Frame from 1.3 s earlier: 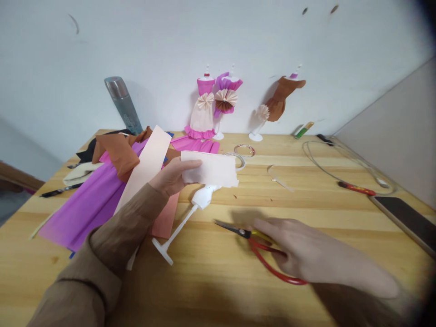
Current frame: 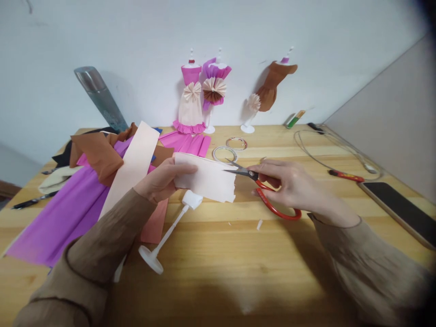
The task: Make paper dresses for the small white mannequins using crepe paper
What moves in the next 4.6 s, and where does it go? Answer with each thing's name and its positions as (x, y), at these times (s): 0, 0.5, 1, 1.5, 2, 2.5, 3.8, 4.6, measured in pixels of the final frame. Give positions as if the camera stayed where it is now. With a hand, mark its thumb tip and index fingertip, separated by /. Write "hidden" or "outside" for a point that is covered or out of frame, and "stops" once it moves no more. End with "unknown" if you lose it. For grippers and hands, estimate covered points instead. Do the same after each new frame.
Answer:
small pale pink crepe paper piece: (206, 177) (206, 178) (206, 178) (205, 170) (205, 184) (206, 187) (200, 181) (207, 183)
scissors with red and yellow handles: (264, 183) (263, 183) (263, 181) (264, 182) (263, 185) (258, 188) (271, 182) (254, 183)
right hand: (252, 186)/(243, 174) (252, 186)/(245, 174) (252, 183)/(246, 175) (252, 182)/(246, 177) (249, 189)/(243, 180) (245, 193)/(239, 181) (256, 190)/(260, 176) (240, 187)/(238, 169)

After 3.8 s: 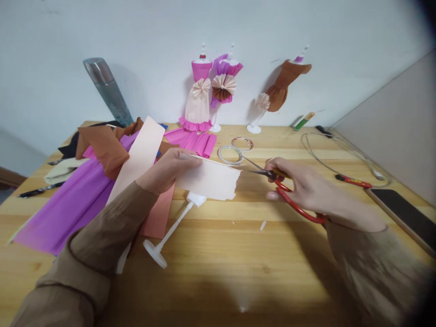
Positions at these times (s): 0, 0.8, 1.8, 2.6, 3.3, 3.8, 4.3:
small pale pink crepe paper piece: (208, 178) (214, 181) (219, 187) (216, 181) (221, 190) stops
scissors with red and yellow handles: (281, 183) (262, 182) (261, 184) (263, 186) (263, 189) stops
left hand: (208, 163)/(206, 168) (214, 167)/(211, 171) (214, 168)/(214, 175) (216, 170)/(215, 165) (218, 171)/(218, 176) (221, 174)/(221, 180) (223, 176)/(221, 179)
right hand: (263, 190)/(267, 177) (247, 186)/(245, 168) (251, 184)/(244, 173) (250, 189)/(246, 178) (247, 191)/(242, 177) (245, 193)/(240, 178) (246, 193)/(243, 181)

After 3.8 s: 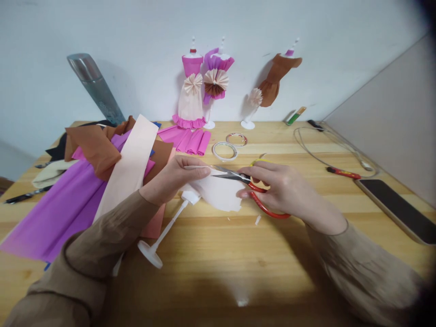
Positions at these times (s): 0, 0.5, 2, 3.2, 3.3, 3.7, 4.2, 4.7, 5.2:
small pale pink crepe paper piece: (215, 189) (217, 189) (217, 192) (215, 194) (216, 188) (221, 188) (217, 191) (212, 178) (205, 172)
scissors with red and yellow handles: (255, 185) (256, 186) (251, 186) (258, 175) (261, 178) (263, 208) (262, 211) (259, 217) (259, 217)
left hand: (214, 171)/(214, 177) (216, 173)/(214, 176) (219, 178)/(213, 181) (219, 179)/(217, 184) (217, 174)/(214, 182) (215, 169)/(209, 186) (217, 169)/(214, 183) (208, 164)/(203, 174) (199, 159)/(194, 163)
right hand: (239, 189)/(233, 174) (240, 189)/(237, 177) (238, 190)/(235, 178) (244, 180)/(243, 169) (251, 181)/(248, 176) (264, 192)/(256, 194) unknown

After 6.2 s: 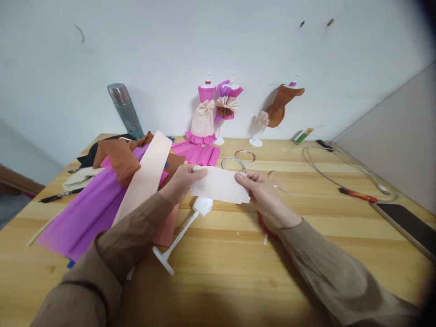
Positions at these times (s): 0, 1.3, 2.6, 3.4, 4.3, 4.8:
scissors with red and yellow handles: (264, 223) (264, 223) (264, 223) (264, 223) (272, 205) (269, 209)
left hand: (213, 173)/(211, 176) (217, 166)/(214, 182) (236, 191)/(235, 182) (231, 188)/(229, 183) (221, 181)/(214, 174) (224, 181)/(219, 177)
right hand: (234, 174)/(235, 184) (238, 183)/(241, 181) unknown

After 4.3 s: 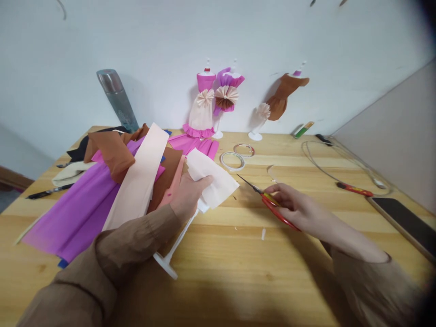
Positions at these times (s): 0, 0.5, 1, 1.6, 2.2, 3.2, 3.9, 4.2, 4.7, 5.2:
small pale pink crepe paper piece: (211, 178) (214, 179) (215, 180) (216, 181) (216, 182) (216, 182) (221, 187) stops
scissors with red and yellow handles: (271, 201) (269, 208) (266, 211) stops
left hand: (220, 176)/(212, 169) (222, 177)/(217, 172) (223, 178)/(217, 172) (223, 179)/(218, 173) (223, 179)/(219, 173) (224, 180)/(219, 174) (227, 185)/(223, 176) (229, 187)/(225, 177) stops
right hand: (267, 205)/(263, 195) (283, 216)/(250, 207) (276, 220)/(246, 210) (276, 217)/(249, 211) (275, 219)/(250, 211) (256, 213)/(248, 210) (263, 215)/(244, 209) (261, 214)/(244, 211) (262, 214)/(245, 213) (258, 213)/(249, 215)

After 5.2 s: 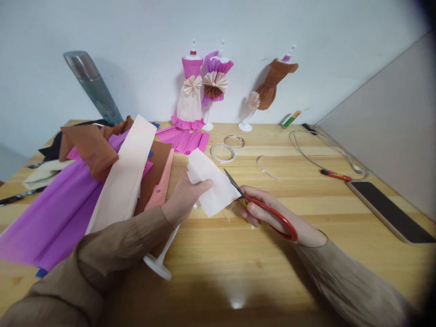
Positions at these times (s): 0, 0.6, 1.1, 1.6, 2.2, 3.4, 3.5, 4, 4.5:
small pale pink crepe paper piece: (213, 183) (212, 183) (212, 183) (212, 183) (212, 184) (215, 186) (215, 186) (215, 186) (206, 175)
left hand: (218, 181)/(216, 170) (217, 181)/(214, 170) (217, 181)/(214, 170) (218, 182)/(215, 172) (217, 181)/(214, 173) (221, 186)/(219, 180) (221, 186)/(218, 180) (220, 186)/(217, 181) (212, 173)/(208, 165)
right hand: (247, 205)/(238, 207) (245, 205)/(238, 208) (246, 206)/(238, 210) (242, 206)/(239, 210) (240, 204)/(237, 209) (240, 205)/(237, 209) (239, 204)/(238, 210) (237, 202)/(239, 209) (237, 203)/(240, 197)

